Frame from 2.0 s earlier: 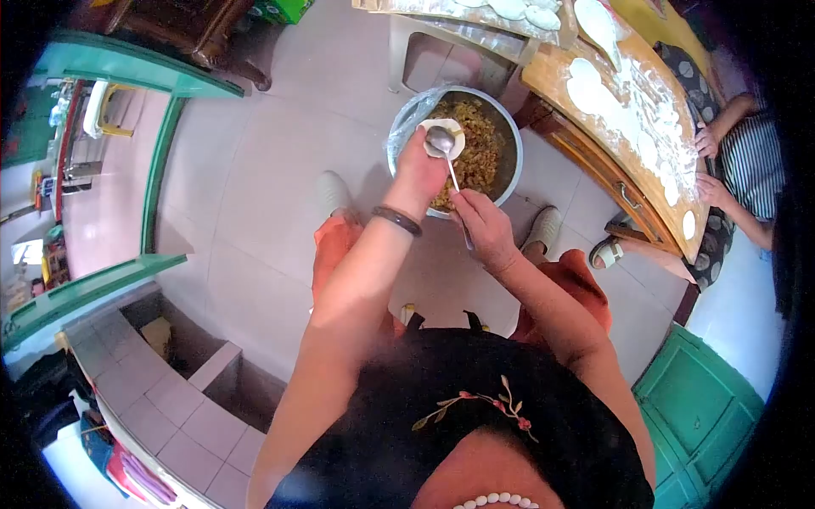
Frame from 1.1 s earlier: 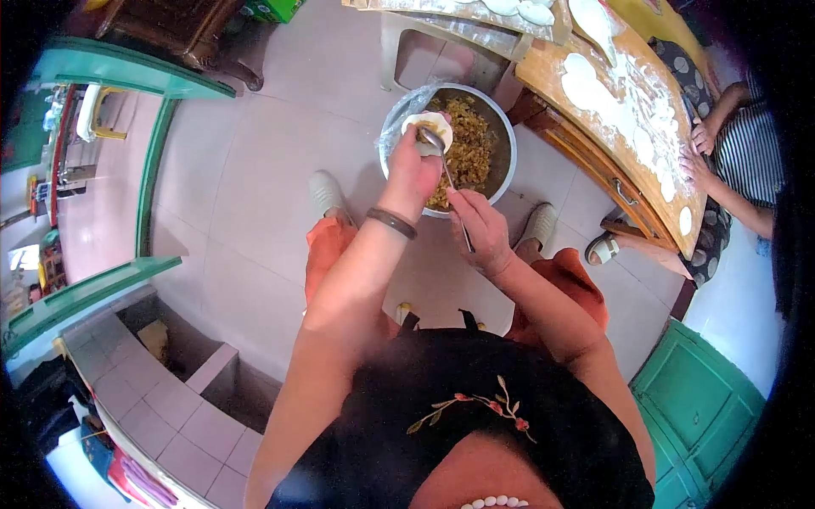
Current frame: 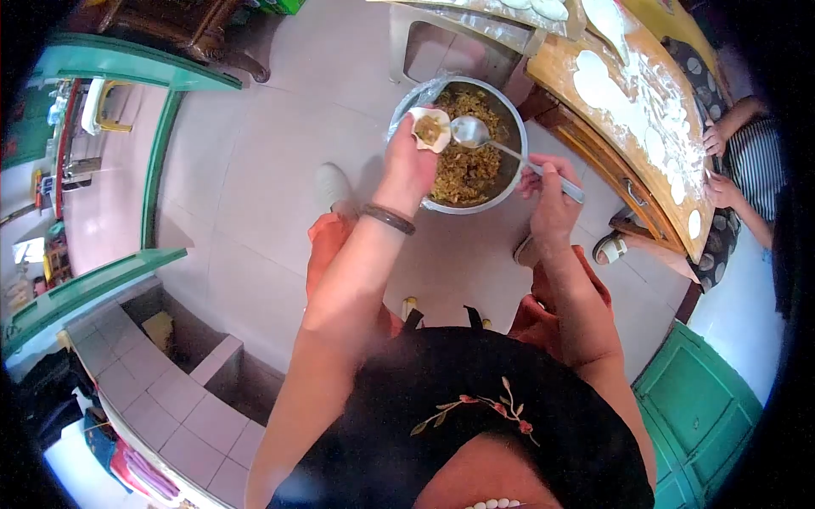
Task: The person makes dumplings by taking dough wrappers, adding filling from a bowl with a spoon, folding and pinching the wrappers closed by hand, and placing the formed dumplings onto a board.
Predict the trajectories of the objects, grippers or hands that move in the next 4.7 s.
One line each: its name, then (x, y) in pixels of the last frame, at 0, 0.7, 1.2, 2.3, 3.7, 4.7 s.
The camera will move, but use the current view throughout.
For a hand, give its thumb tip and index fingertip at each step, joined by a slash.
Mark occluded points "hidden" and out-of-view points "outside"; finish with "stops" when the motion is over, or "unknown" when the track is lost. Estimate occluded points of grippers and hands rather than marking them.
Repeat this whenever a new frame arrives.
metal spoon: (513, 154) (514, 140) (516, 144) (448, 165) (484, 150) (487, 157)
dumpling wrapper with filling: (429, 130) (392, 124) (402, 124) (427, 120) (436, 126) (441, 135)
left hand: (407, 116)/(428, 108) (364, 113)/(386, 103) (378, 112)/(398, 104) (404, 108)/(423, 97) (416, 115)/(433, 99) (423, 118)/(445, 107)
right hand: (548, 161)/(531, 157) (520, 142)/(518, 139) (538, 143)/(525, 142) (460, 206)/(453, 189) (513, 160)/(501, 155) (503, 176)/(495, 171)

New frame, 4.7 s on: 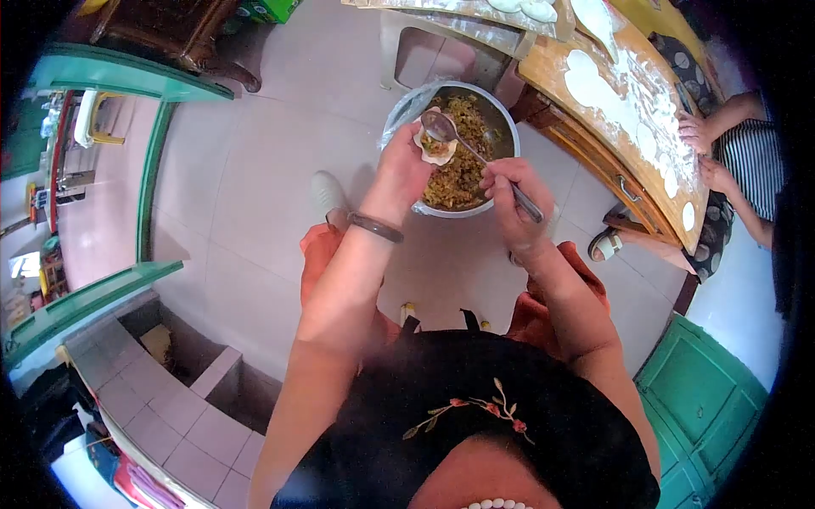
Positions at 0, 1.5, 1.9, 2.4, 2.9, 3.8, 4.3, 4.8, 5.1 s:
metal spoon: (483, 160) (495, 160) (504, 170) (521, 149) (519, 157) (508, 151) (534, 149) (465, 176) (490, 163)
dumpling wrapper with filling: (436, 140) (422, 133) (415, 128) (423, 133) (440, 148) (451, 161) (428, 137) (425, 144) (437, 145)
left hand: (417, 124)/(438, 112) (400, 118)/(421, 113) (393, 114)/(412, 107) (401, 115)/(422, 109) (419, 122)/(447, 122) (443, 137)/(466, 142) (406, 118)/(434, 115) (395, 120)/(429, 117) (424, 132)/(450, 125)
right hand: (499, 178)/(491, 173) (518, 180)/(510, 171) (525, 180)/(515, 176) (560, 163)/(547, 154) (564, 160)/(548, 153) (543, 139)/(529, 140) (573, 143)/(554, 147) (449, 170)/(445, 152) (452, 159)/(460, 149)

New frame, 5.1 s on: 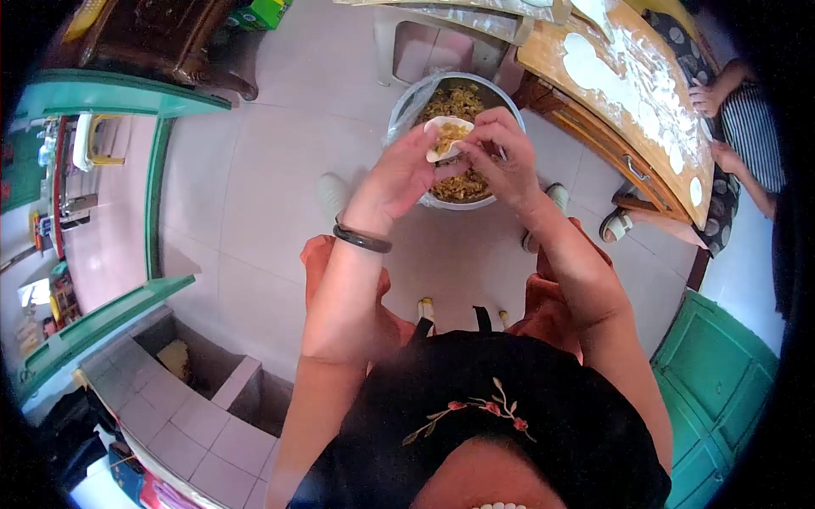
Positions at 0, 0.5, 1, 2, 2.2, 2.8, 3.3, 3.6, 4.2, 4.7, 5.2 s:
metal spoon: (502, 153) (513, 145) (508, 149) (518, 156) (531, 154) (522, 159) (530, 152) (520, 177) (524, 155) (513, 179) (509, 131)
dumpling wrapper with filling: (447, 137) (472, 145) (466, 148) (483, 166) (487, 162) (467, 136) (472, 140) (473, 147) (484, 155) (473, 141) (488, 157)
left hand: (434, 125)/(458, 117) (480, 142)/(488, 130) (474, 144)/(475, 127) (483, 156)/(491, 165) (478, 143)/(493, 143) (456, 121)/(469, 104) (466, 127)/(477, 109) (473, 133)/(481, 114) (474, 139)/(488, 121) (451, 123)/(481, 127) (475, 134)/(500, 148)
right hand: (463, 150)/(471, 140) (482, 143)/(491, 132) (481, 146)/(481, 137) (485, 149)/(485, 137) (498, 134)/(496, 125) (486, 144)/(489, 132) (491, 147)/(491, 134) (489, 150)/(491, 139) (490, 144)/(491, 140) (495, 126)/(498, 94) (492, 134)/(459, 129)

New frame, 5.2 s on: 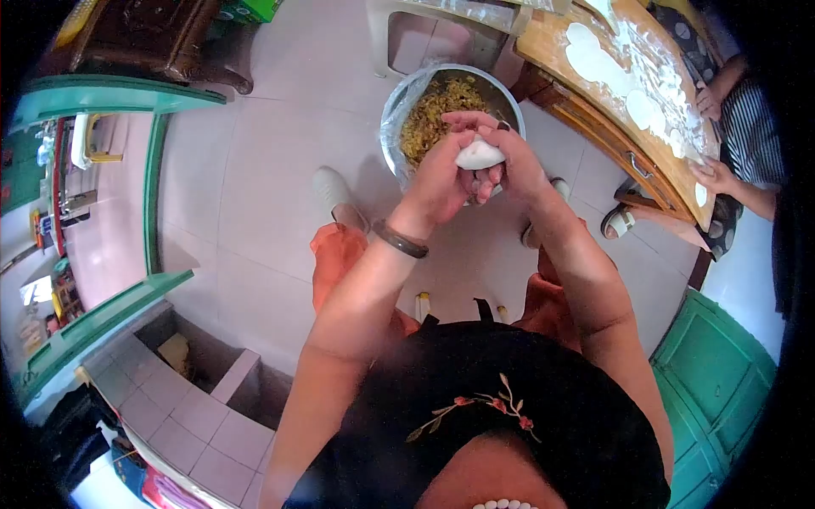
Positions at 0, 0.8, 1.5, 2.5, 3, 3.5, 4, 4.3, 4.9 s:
metal spoon: (503, 127) (511, 138) (517, 148) (536, 137) (552, 137) (573, 145) (559, 157) (553, 158) (513, 133)
dumpling wrapper with filling: (480, 155) (472, 155) (475, 156) outside outside outside outside outside hidden
round white dough wrapper: (581, 34) (581, 34) (581, 34) (581, 34) (581, 34) (581, 34) (589, 41) (589, 35) (452, 110)
left hand: (466, 130)/(494, 146) (463, 128)/(492, 125) (460, 116)/(471, 101) outside outside outside (585, 39)/(579, 27) (587, 43)/(577, 32) (461, 105)/(464, 91)
right hand: (484, 131)/(450, 125) (509, 126)/(478, 98) (484, 146)/(486, 144) (523, 122)/(506, 117) (541, 119)/(521, 119) (568, 120)/(538, 115) (563, 130)/(531, 121) (555, 131)/(521, 135) (515, 132)/(511, 137)

